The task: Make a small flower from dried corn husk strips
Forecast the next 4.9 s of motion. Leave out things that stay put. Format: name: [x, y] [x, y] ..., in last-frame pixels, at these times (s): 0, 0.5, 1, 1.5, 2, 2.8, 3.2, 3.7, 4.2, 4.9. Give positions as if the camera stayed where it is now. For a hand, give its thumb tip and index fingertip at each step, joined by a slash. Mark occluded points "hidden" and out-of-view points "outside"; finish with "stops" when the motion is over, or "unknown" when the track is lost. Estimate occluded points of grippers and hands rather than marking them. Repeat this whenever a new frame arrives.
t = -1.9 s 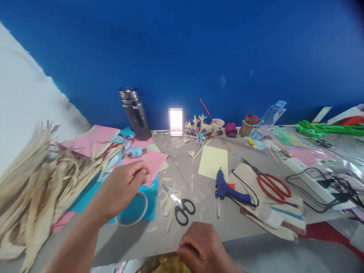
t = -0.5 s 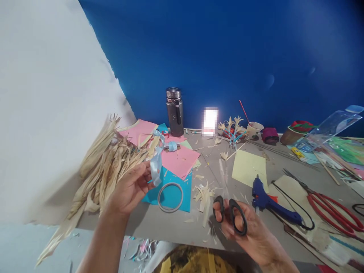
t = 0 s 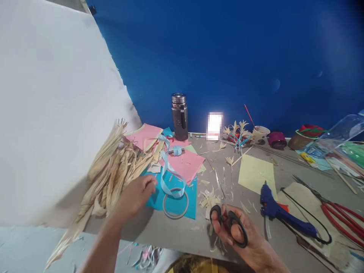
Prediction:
black-handled scissors: [225, 212] [226, 211] [225, 192] [230, 196] [278, 236] [285, 193] [241, 233] [221, 235] [236, 238] [250, 221]
long light blue ribbon: [167, 173] [173, 171] [184, 188] [186, 210] [206, 203] [193, 194] [196, 189] [198, 202] [211, 209] [210, 198]
flat dried corn husk strip: hidden hidden [173, 166] [192, 193] [170, 174] [134, 142] stops
left hand: [156, 180]/[155, 190] [172, 167]/[172, 169] [195, 215]/[205, 202] [186, 186]/[190, 186] [153, 135]/[155, 135] [220, 213]/[218, 226] [201, 198]/[203, 187] [212, 218]/[204, 183] [218, 231]/[222, 175] [220, 203]/[217, 206]
right hand: [237, 231]/[213, 222] [239, 227]/[212, 220] [225, 201]/[214, 195] [220, 211]/[219, 201] outside/[250, 243] [260, 192]/[263, 191] [240, 258]/[234, 239] [223, 260]/[227, 256] [254, 271]/[231, 264] [270, 232]/[246, 244]

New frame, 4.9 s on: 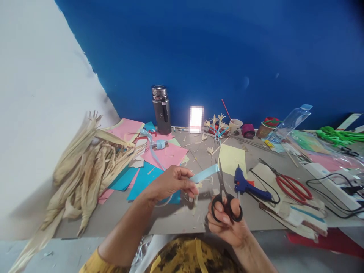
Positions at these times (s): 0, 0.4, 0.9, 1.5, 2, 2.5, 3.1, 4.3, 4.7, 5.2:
black-handled scissors: [224, 195] [221, 188] [215, 190] [209, 193] [208, 186] [207, 184] [208, 187] [251, 176] [216, 183] [192, 179]
long light blue ribbon: [191, 182] [182, 176] [174, 179] [177, 184] [174, 187] [176, 186] [177, 184] [174, 190] [177, 184] [148, 150]
left hand: [200, 184]/[197, 188] [192, 169]/[186, 178] [179, 160]/[179, 156] [199, 177]/[201, 167] [200, 172]/[196, 174] [201, 169]/[197, 171] [201, 164]/[192, 177] [201, 183]/[186, 190] [197, 171]/[195, 176] [155, 130]/[148, 132]
right hand: [237, 200]/[221, 214] [232, 190]/[217, 201] [226, 193]/[211, 206] [221, 195]/[203, 210] [219, 186]/[202, 200] [216, 186]/[202, 197] [217, 190]/[202, 196] [266, 185]/[238, 189] [208, 190]/[207, 189] [192, 185]/[197, 182]

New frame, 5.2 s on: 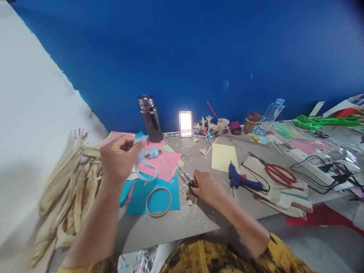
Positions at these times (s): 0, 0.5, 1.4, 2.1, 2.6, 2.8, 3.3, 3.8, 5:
black-handled scissors: [189, 183] [182, 179] stops
long light blue ribbon: [142, 161] [132, 175] [138, 187] stops
short light blue ribbon piece: hidden [175, 178] [228, 189] [230, 186] [218, 171] [211, 181] [210, 185] [205, 182] [195, 192]
corn husk flower on thin stem: hidden hidden [201, 137] [200, 124] [207, 139] [201, 155] [208, 166] [205, 170] [189, 181]
left hand: [147, 141]/[140, 144] [124, 126]/[126, 135] [193, 144]/[193, 149] [209, 126]/[206, 127] [211, 174]/[205, 179] [204, 184]/[201, 189] [204, 189]/[203, 192] [206, 191]/[204, 192] [194, 189]/[193, 189]
right hand: [191, 189]/[195, 185] [179, 177]/[177, 177] [224, 177]/[225, 185] [228, 178]/[228, 187] [220, 162]/[218, 168] [210, 171]/[209, 176] [211, 178]/[208, 182] [209, 184]/[209, 189] [197, 193]/[196, 199]

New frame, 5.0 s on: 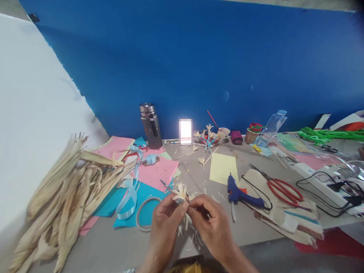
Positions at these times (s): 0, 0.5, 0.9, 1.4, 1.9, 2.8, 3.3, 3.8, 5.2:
short light blue ribbon piece: [188, 206] [184, 212] [185, 214] [196, 218] [222, 196] [199, 219] [193, 213] [201, 219] [210, 228]
corn husk flower on thin stem: [181, 193] [174, 199] [175, 198] [167, 197] [137, 187] [178, 194] [186, 194] [188, 196] [177, 190]
left hand: [187, 203]/[186, 202] [180, 206]/[179, 204] [182, 206]/[179, 206] [174, 202]/[172, 202] [150, 193]/[146, 194] [185, 201]/[182, 202] [190, 203]/[180, 196] [191, 204]/[182, 196] [185, 197]/[182, 199]
right hand: [190, 208]/[189, 215] [185, 214]/[185, 223] [186, 216]/[187, 226] [196, 207]/[197, 215] [223, 187]/[221, 192] [197, 205]/[195, 212] [189, 212]/[192, 213] [198, 206]/[196, 215] [202, 206]/[206, 216]

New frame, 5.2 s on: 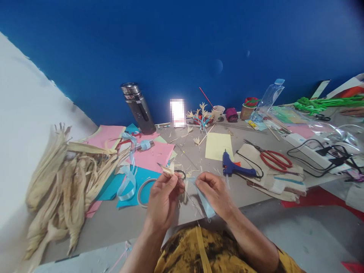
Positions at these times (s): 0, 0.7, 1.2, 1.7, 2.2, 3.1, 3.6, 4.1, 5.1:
short light blue ribbon piece: [205, 199] [206, 193] [202, 196] [198, 199] [200, 185] [208, 179] [212, 180] [212, 181] [213, 184]
corn husk flower on thin stem: [169, 170] [180, 171] [180, 170] [181, 170] [184, 161] [194, 156] [194, 155] [194, 156] [196, 159]
blue hot glue gun: [233, 168] [233, 168] [233, 168] [233, 168] [232, 165] [241, 176] [241, 177] [247, 175] [237, 177]
left hand: [178, 175]/[177, 177] [192, 185]/[187, 177] [191, 179]/[190, 183] [195, 179]/[188, 185] [201, 170]/[191, 175] [208, 165]/[200, 168] [212, 164]/[205, 168] [213, 167]/[205, 169] [215, 169]/[205, 172]
right hand: [197, 181]/[201, 189] [201, 177]/[204, 187] [198, 178]/[200, 189] [205, 181]/[204, 187] [237, 170]/[234, 165] [248, 183]/[236, 173] [250, 182]/[238, 176] [253, 180]/[244, 176] [246, 180]/[237, 174]

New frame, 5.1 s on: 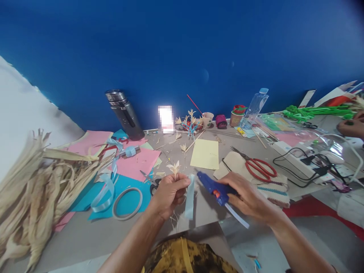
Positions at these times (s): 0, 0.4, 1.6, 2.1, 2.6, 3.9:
short light blue ribbon piece: [189, 196] [190, 190] [177, 179] [159, 198] [159, 199] [160, 190]
corn husk flower on thin stem: [175, 168] [167, 168] [143, 171] [144, 171] [152, 170] [162, 172]
blue hot glue gun: [215, 189] [221, 169] hidden [212, 174] stops
left hand: [192, 180]/[184, 183] [187, 177]/[178, 178] [146, 188]/[148, 183] [146, 190]/[145, 185] [154, 187]/[151, 183] [156, 188]/[159, 188]
right hand: [225, 192]/[217, 185] [232, 173]/[222, 164] [176, 168]/[178, 166] [157, 183]/[155, 185] [155, 185]/[153, 187] [163, 185]/[164, 191]

